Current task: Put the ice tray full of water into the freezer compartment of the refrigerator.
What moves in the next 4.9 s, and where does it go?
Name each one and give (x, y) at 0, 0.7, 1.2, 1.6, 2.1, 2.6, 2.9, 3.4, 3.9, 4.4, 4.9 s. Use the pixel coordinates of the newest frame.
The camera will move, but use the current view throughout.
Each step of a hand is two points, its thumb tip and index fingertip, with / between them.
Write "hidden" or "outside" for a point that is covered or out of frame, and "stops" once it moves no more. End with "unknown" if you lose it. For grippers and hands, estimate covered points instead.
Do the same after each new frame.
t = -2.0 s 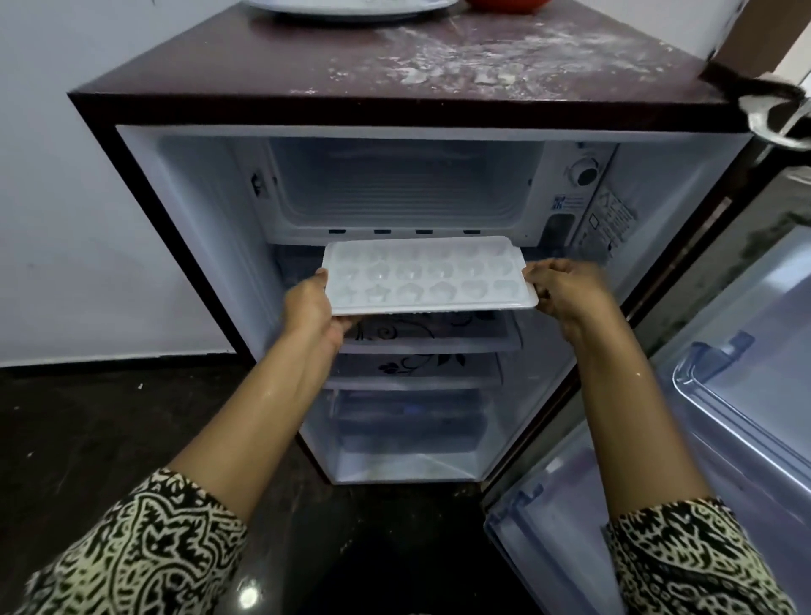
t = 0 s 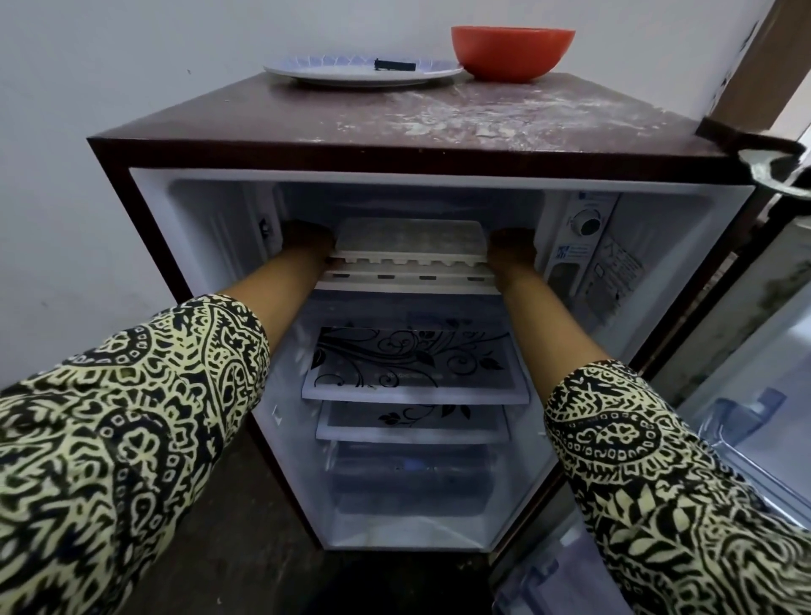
maroon refrigerator door: (748, 437) (748, 437) (748, 437) (748, 437) (748, 437) hidden hidden hidden hidden (458, 498) (359, 336)
left hand: (331, 224)/(326, 233) (342, 279)/(341, 242) (353, 262)/(348, 229) (364, 265)/(349, 233) (431, 396)/(414, 370) outside outside unknown
right hand: (504, 239)/(502, 238) (482, 283)/(485, 248) (475, 267)/(486, 234) (470, 266)/(490, 232) (480, 377)/(491, 342) outside unknown

